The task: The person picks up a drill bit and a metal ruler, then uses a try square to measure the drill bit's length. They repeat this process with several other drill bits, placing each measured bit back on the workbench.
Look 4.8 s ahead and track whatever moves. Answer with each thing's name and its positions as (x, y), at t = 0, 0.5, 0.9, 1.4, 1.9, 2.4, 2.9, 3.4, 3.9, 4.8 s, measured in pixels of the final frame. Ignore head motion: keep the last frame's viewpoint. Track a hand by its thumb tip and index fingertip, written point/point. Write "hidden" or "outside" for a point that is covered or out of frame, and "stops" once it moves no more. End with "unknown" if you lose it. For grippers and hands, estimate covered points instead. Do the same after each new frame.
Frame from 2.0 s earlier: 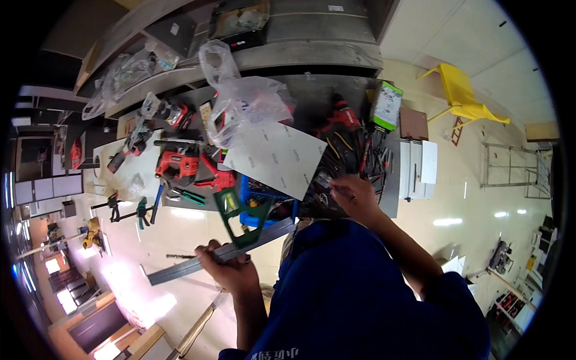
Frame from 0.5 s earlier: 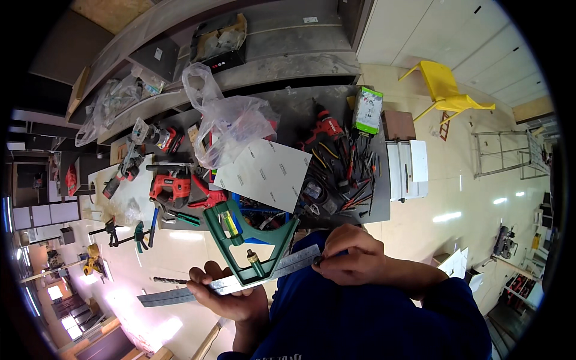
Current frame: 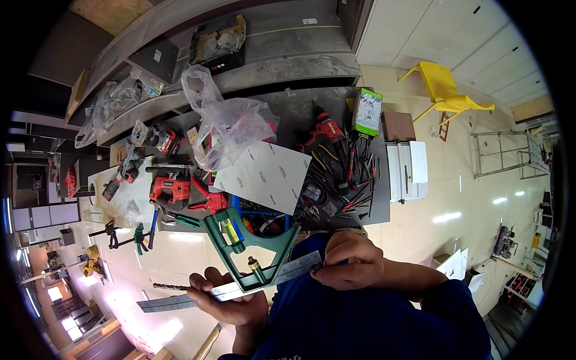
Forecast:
green combination square with steel ruler: (252, 281) (252, 281) (248, 277) (243, 281) (243, 266) (235, 250) (243, 265) (264, 269) (279, 280) (286, 275)
long twist drill bit: (174, 287) (174, 287) (175, 283) (177, 278) (180, 284) (172, 265) (200, 263) (222, 260) (240, 258) (242, 262)
small dark drill bit: (316, 268) (317, 268) (312, 266) (311, 272) (302, 237) (319, 215) (339, 207) (358, 187) hidden hidden
left hand: (185, 287)/(206, 284) (185, 287)/(207, 284) (183, 284)/(206, 281) (183, 283)/(204, 277) (199, 275)/(213, 274) (188, 255)/(203, 261) (204, 241)/(208, 251) (237, 241)/(238, 252) (251, 259)/(256, 270) (254, 262)/(262, 271)
right hand: (313, 276)/(323, 271) (314, 276)/(324, 271) (313, 271)/(318, 268) (314, 281)/(317, 275) (306, 255)/(309, 246) (316, 213)/(325, 226) (338, 206)/(338, 214) (359, 186)/(360, 187) (313, 151)/(311, 149) (374, 120)/(376, 112)

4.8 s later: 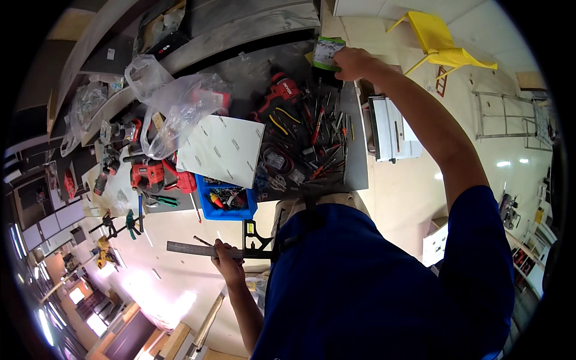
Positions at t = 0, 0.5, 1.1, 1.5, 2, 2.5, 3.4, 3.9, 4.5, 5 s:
green and white cardboard box: (328, 56) (321, 70) (324, 65) stops
red-tipped Forstner drill bit: hidden hidden hidden hidden hidden hidden (341, 158) (337, 145) (332, 154) hidden
right hand: (338, 74)/(342, 65) (333, 68)/(336, 64) (340, 54)/(348, 60) (338, 136)/(344, 131) (349, 138)/(353, 137) (334, 154)/(336, 148) (335, 164)/(334, 159) (335, 152)/(339, 153) (330, 159)/(335, 157) (330, 161)/(334, 158)

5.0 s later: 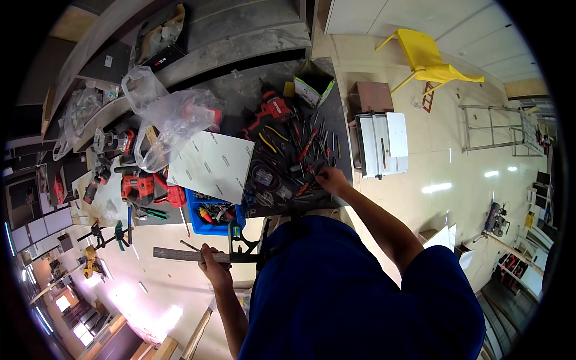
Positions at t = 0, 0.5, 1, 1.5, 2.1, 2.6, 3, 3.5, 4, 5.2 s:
green combination square with steel ruler: (237, 256) (225, 258) (214, 259) (205, 250) (151, 258) (159, 276) (161, 281) (161, 285) (163, 284) (158, 278)
long twist drill bit: (192, 247) (179, 251) (172, 261) (161, 253) (101, 283) (102, 294) (103, 301) (102, 304) stops
red-tipped Forstner drill bit: hidden hidden hidden hidden (217, 248) (229, 267) (231, 269) (236, 263) (237, 275) (242, 265)
left hand: (202, 245)/(211, 252) (190, 251)/(196, 256) (180, 257)/(189, 262) (168, 249)/(178, 252) (109, 278)/(125, 273) (109, 291)/(125, 287) (109, 299)/(128, 295) (109, 302)/(128, 298) (111, 304)/(129, 300) (111, 301)/(126, 296)
right hand: (317, 178)/(321, 175) (278, 166)/(281, 161) (277, 168)/(278, 163) (286, 159)/(288, 158) (226, 267)/(219, 267) (230, 286)/(225, 287) (229, 292)/(218, 291) (234, 286)/(222, 291) (235, 299)/(227, 301) (239, 280)/(222, 281)

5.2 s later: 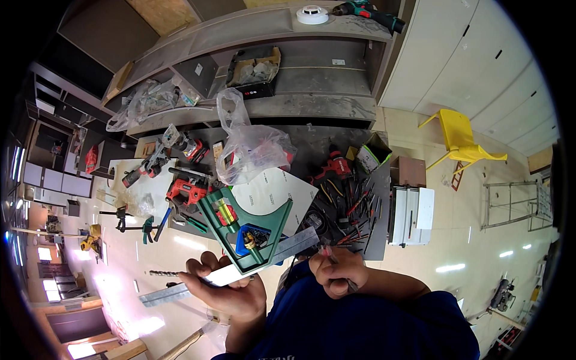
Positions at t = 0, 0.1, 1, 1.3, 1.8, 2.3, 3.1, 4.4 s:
long twist drill bit: (167, 274) (167, 277) (167, 271) (170, 269) (171, 265) stops
red-tipped Forstner drill bit: (333, 263) (332, 262) (331, 263) (323, 253) (330, 255) (328, 262) (330, 268) (332, 263)
right hand: (322, 277)/(316, 272) (323, 281)/(317, 274) (336, 290)/(326, 251) (325, 285)/(322, 252) (322, 284)/(317, 267) (323, 302)/(312, 281) (327, 307)/(314, 288) (331, 302)/(317, 286)

